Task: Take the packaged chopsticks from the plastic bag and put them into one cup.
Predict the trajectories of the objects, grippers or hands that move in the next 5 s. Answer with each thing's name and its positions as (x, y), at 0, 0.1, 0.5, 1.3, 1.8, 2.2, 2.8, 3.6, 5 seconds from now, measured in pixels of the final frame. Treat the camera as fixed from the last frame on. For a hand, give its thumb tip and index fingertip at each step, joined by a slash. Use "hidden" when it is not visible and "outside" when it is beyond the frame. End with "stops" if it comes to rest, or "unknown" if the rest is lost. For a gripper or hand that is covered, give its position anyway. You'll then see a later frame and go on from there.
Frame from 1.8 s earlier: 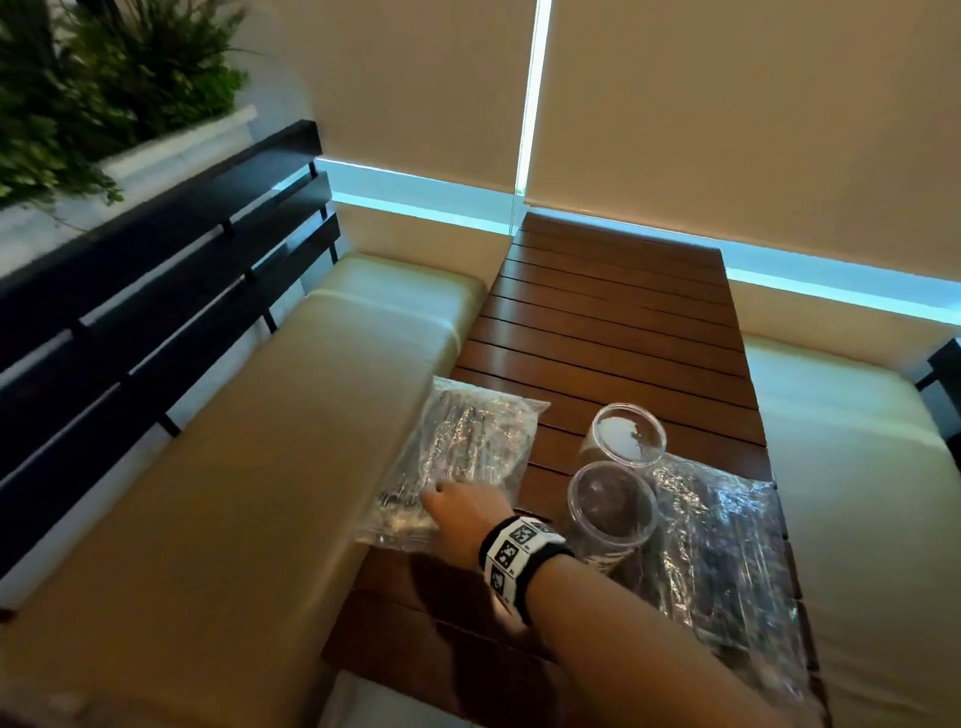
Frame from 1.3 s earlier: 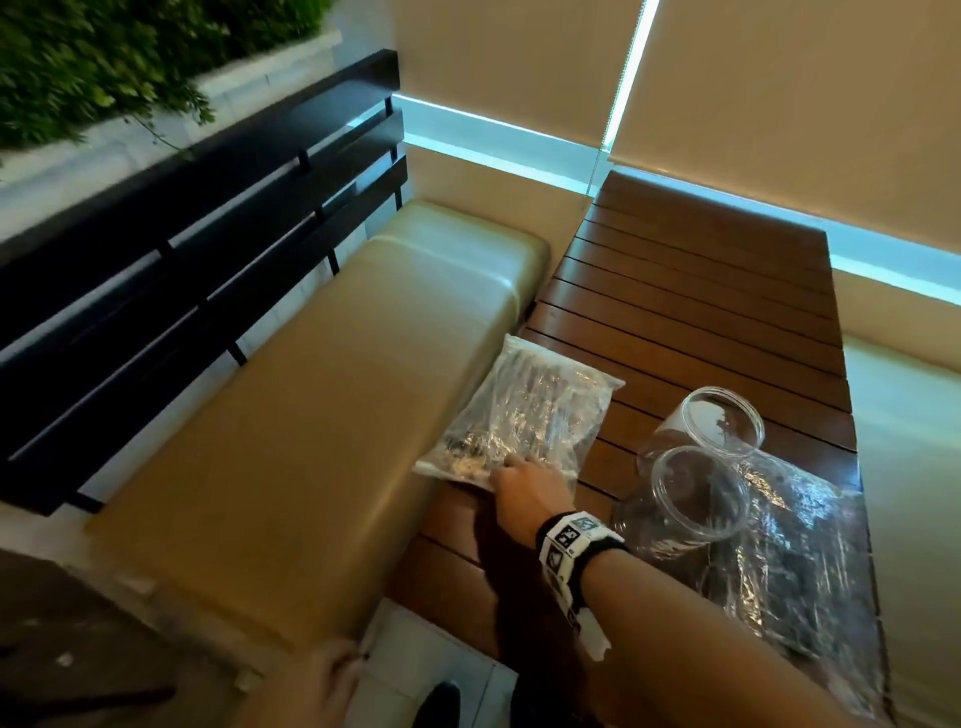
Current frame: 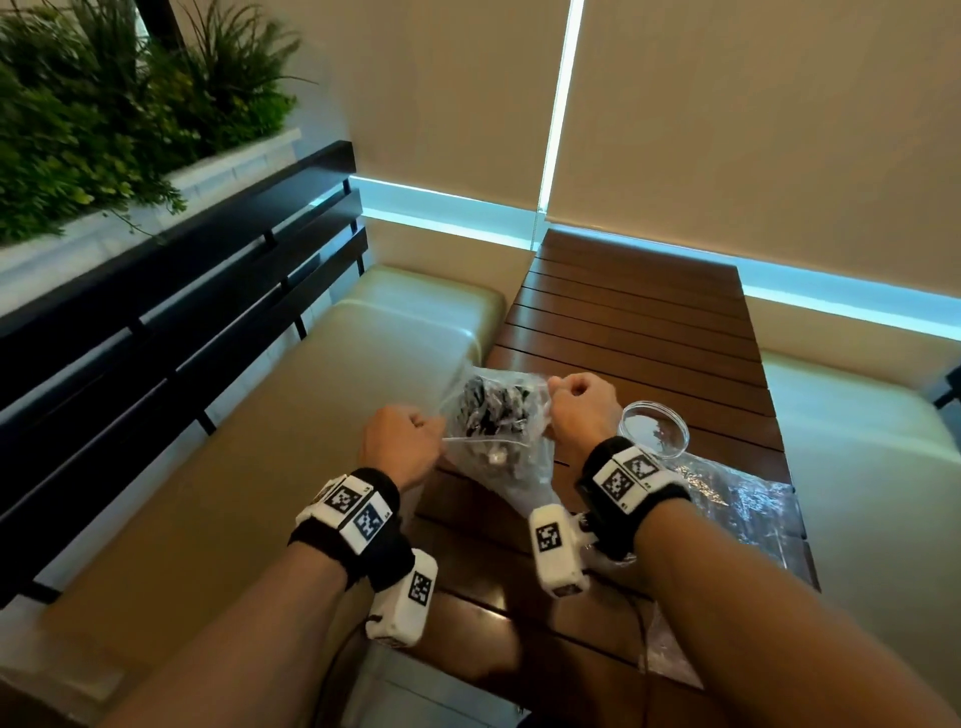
clear plastic bag of chopsticks: (499, 435) (496, 434) (496, 433) (482, 444) (491, 427) (465, 402) (441, 395) (562, 416) (545, 360)
bundle of wrapped black chopsticks: hidden hidden hidden (487, 406) (484, 381) (479, 375) (476, 388) (532, 366) (657, 243)
left hand: (447, 419)/(428, 446) (443, 419)/(420, 443) (443, 426)/(441, 436) (482, 422)/(479, 382) (499, 423)/(504, 394) (499, 404)/(496, 380) (497, 411)/(497, 381) (542, 384)/(546, 370) (507, 388)/(517, 352)
right hand: (552, 379)/(550, 390) (548, 373)/(551, 383) (545, 383)/(534, 378) (487, 400)/(480, 385) (474, 405)/(489, 374) (481, 388)/(497, 400) (485, 379)/(473, 356) (495, 385)/(509, 362) (663, 165)/(669, 169)

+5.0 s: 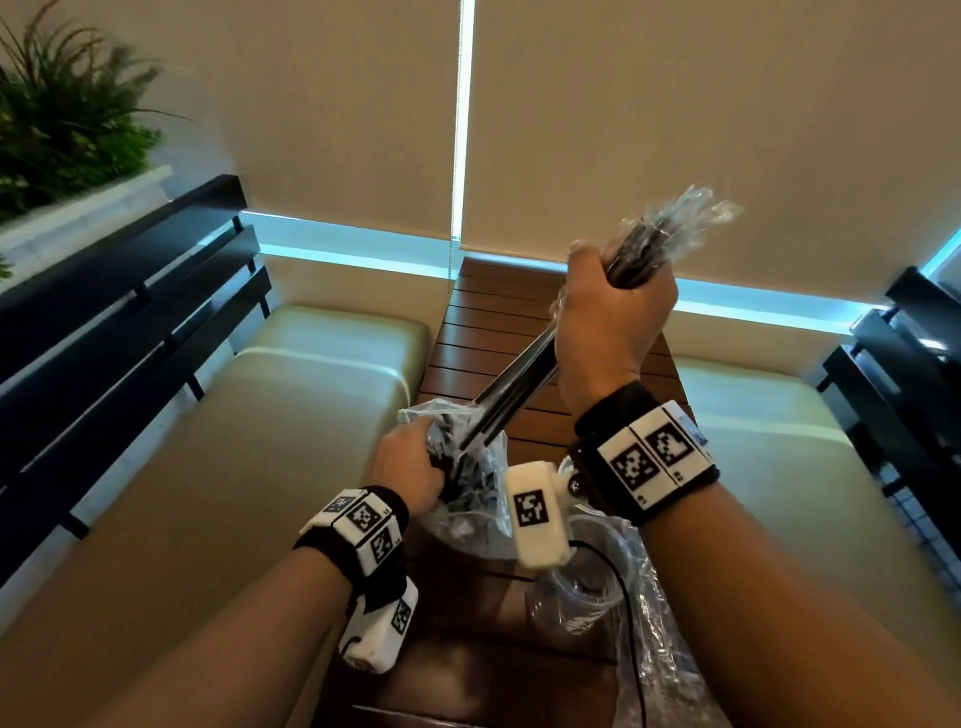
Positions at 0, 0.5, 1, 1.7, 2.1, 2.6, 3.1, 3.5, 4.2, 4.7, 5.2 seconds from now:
clear plastic bag of chopsticks: (468, 483) (491, 478) (518, 503) stops
transparent plastic cup: (578, 578) (578, 578) (578, 578) (578, 578) (578, 578) (578, 578) (578, 578) (578, 578) (578, 578) (590, 562) (588, 558)
bundle of wrapped black chopsticks: (578, 323) (655, 314) (612, 356) (583, 374) (543, 387) (510, 384) (494, 416) (483, 438) (640, 411) (634, 442) (617, 458)
left hand: (434, 467)/(442, 423) (459, 543)/(460, 504) (466, 386)/(525, 430) (441, 415)/(479, 459) (457, 413)/(504, 446) (465, 400)/(506, 452) (519, 354)/(530, 331) (493, 370)/(507, 369) (561, 540)/(562, 503) (553, 586)/(567, 580) (562, 571)/(569, 567)
right hand: (573, 237)/(581, 245) (658, 243)/(677, 257) (620, 282)/(648, 285) (589, 301)/(616, 309) (525, 326)/(548, 332) (446, 384)/(468, 412) (454, 428)/(463, 449) (454, 430)/(455, 436) (617, 369)/(621, 390) (606, 411)/(614, 428) (588, 480)/(616, 444)

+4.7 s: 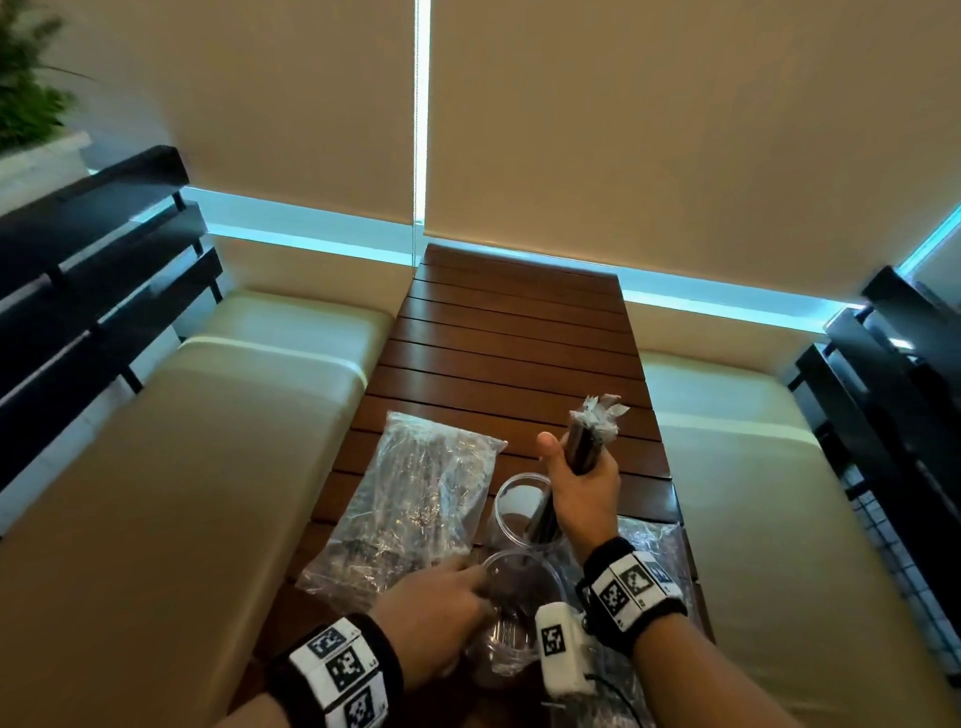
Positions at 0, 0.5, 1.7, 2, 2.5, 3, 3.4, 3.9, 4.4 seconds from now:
clear plastic bag of chopsticks: (408, 507) (408, 507) (403, 499) (381, 496) (373, 508) (370, 509) (354, 522) (377, 521) (378, 519)
bundle of wrapped black chopsticks: (572, 468) (556, 484) (524, 475) stops
bundle of wrapped black chopsticks: hidden hidden hidden hidden hidden hidden (366, 520) (457, 516) (436, 461)
left hand: (472, 634)/(491, 624) (482, 618)/(493, 611) (322, 620)/(343, 578) (348, 497)/(345, 513) (346, 505)/(357, 502) (353, 505)/(358, 509) (345, 489)/(329, 506) (362, 491)/(349, 501) (422, 495)/(404, 446)
right hand: (542, 434)/(552, 451) (520, 509)/(556, 467) (396, 587)/(397, 579) (368, 557)/(364, 541) (385, 517)/(395, 495) (404, 510)/(391, 502) (369, 545)/(370, 550) (468, 558)/(494, 564) (445, 519)/(463, 525)

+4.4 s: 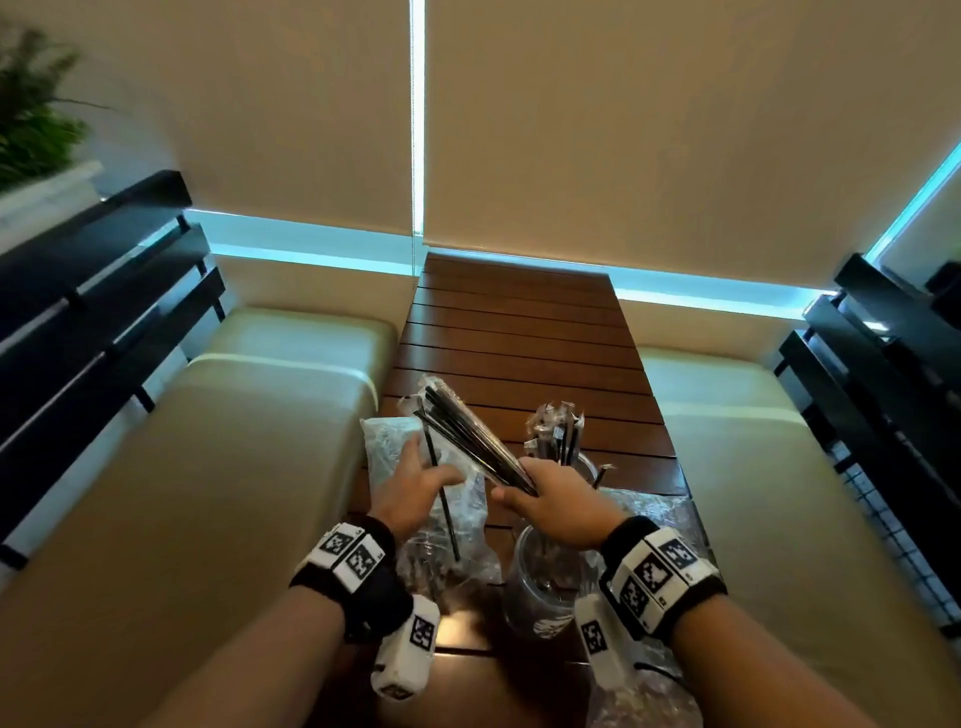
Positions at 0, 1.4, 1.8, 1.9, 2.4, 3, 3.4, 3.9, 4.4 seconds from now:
transparent plastic cup: (568, 468) (568, 468) (564, 494) (569, 481) (630, 537) (541, 567) (529, 576) stops
bundle of wrapped black chopsticks: (556, 438) (556, 438) (558, 453) (572, 439) (632, 484) (541, 544) (532, 546) stops
bundle of wrapped black chopsticks: (478, 440) (508, 456) (528, 513) (532, 511) (505, 473) (483, 465) (482, 445) (492, 427) (624, 487)
left hand: (469, 470)/(443, 432) (529, 477)/(506, 488) (536, 544)/(509, 536) (531, 542)/(504, 546) (520, 492)/(500, 518) (511, 471)/(501, 497) (511, 448)/(493, 464) (496, 452)/(500, 445) (509, 548)/(495, 548)
right hand: (491, 490)/(505, 496) (613, 423)/(623, 406) (584, 492)/(591, 504) (598, 479)/(603, 491) (670, 498)/(674, 514) (571, 550)/(589, 550) (525, 360)/(493, 361) (439, 409)/(459, 433) (633, 423)/(649, 458)

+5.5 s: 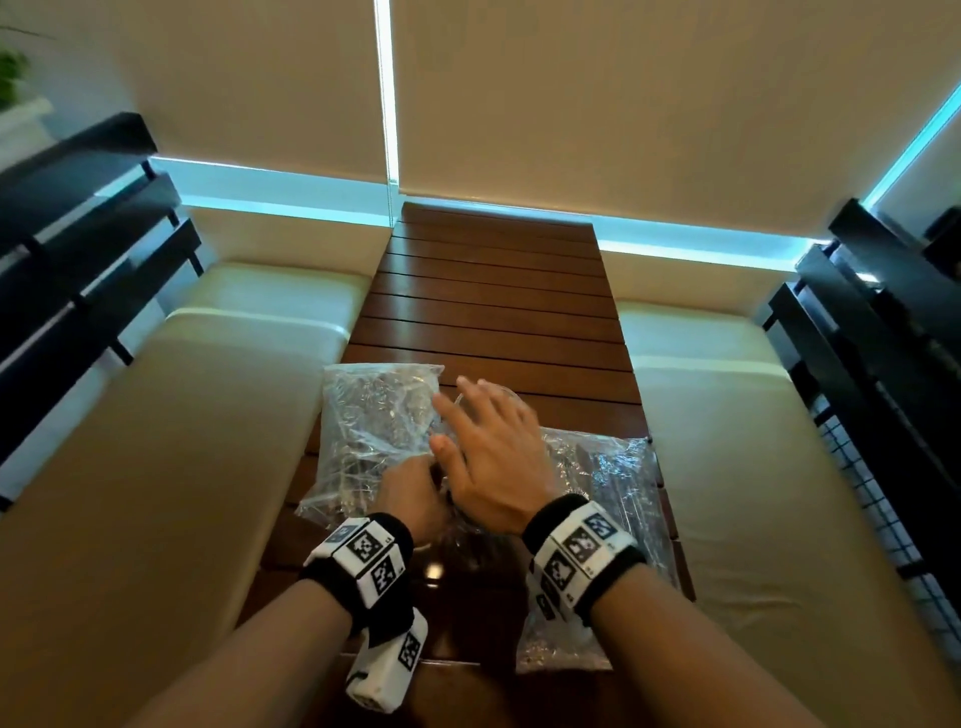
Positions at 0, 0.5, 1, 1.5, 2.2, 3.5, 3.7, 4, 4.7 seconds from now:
clear plastic bag of chopsticks: (375, 435) (376, 432) (358, 456) (350, 478) (350, 465) (351, 491) stops
transparent plastic cup: (483, 543) (460, 527) stops
bundle of wrapped black chopsticks: hidden hidden hidden hidden (355, 477) (281, 328) (349, 323) (364, 385) (373, 365)
left hand: (450, 485)/(452, 492) (363, 500)/(357, 432) (326, 450)/(325, 454) (317, 464)/(311, 476) (333, 449)/(331, 457) (346, 294)/(316, 332) (372, 354)/(348, 359) (397, 384)/(400, 375) (432, 363)/(383, 391)
right hand: (436, 433)/(436, 391) (385, 436)/(391, 443) (352, 514)/(351, 502) (327, 509)/(340, 489) (366, 503)/(378, 498) (321, 398)/(329, 349) (389, 125)/(357, 108) (293, 255)/(307, 301) (506, 488)/(523, 391)

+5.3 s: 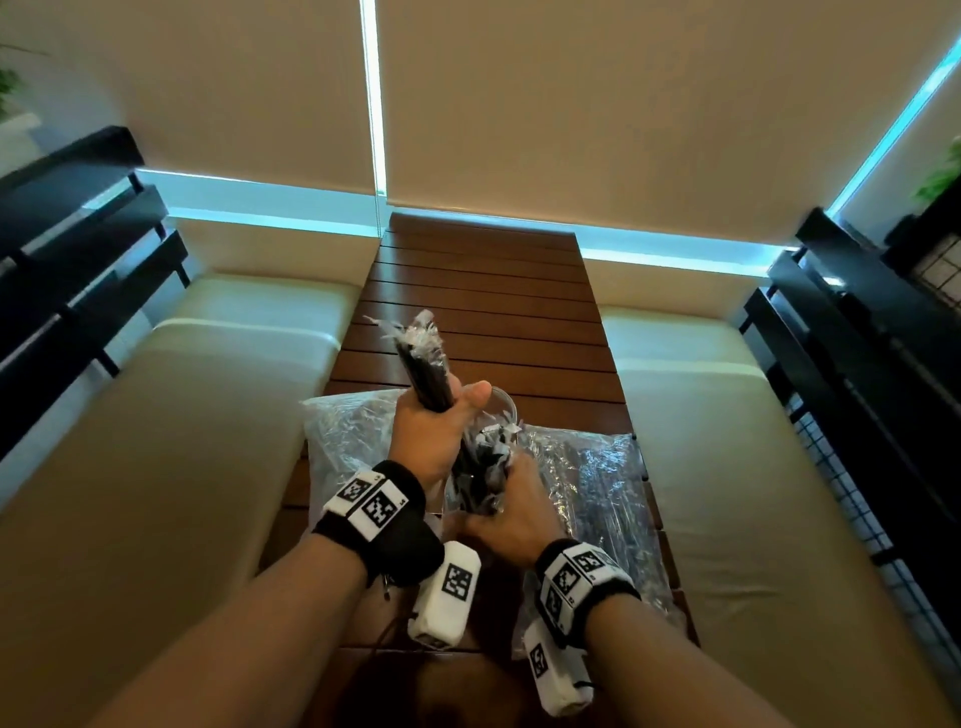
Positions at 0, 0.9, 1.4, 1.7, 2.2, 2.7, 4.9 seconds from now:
clear plastic bag of chopsticks: (353, 447) (353, 447) (353, 447) (353, 447) (360, 479) (349, 469) (338, 473)
transparent plastic cup: (478, 510) (475, 551) (476, 544) (471, 555) (462, 521) stops
left hand: (488, 388)/(462, 406) (519, 458)/(505, 414) (498, 469)/(491, 455) (519, 477)/(500, 433) (365, 494)/(356, 422) (344, 521)/(334, 495) (316, 512)/(328, 503)
right hand: (446, 523)/(490, 460) (458, 491)/(469, 471) (458, 515)/(483, 472) (448, 502)/(466, 472) (409, 437)/(422, 414) (372, 571)/(367, 553) unknown

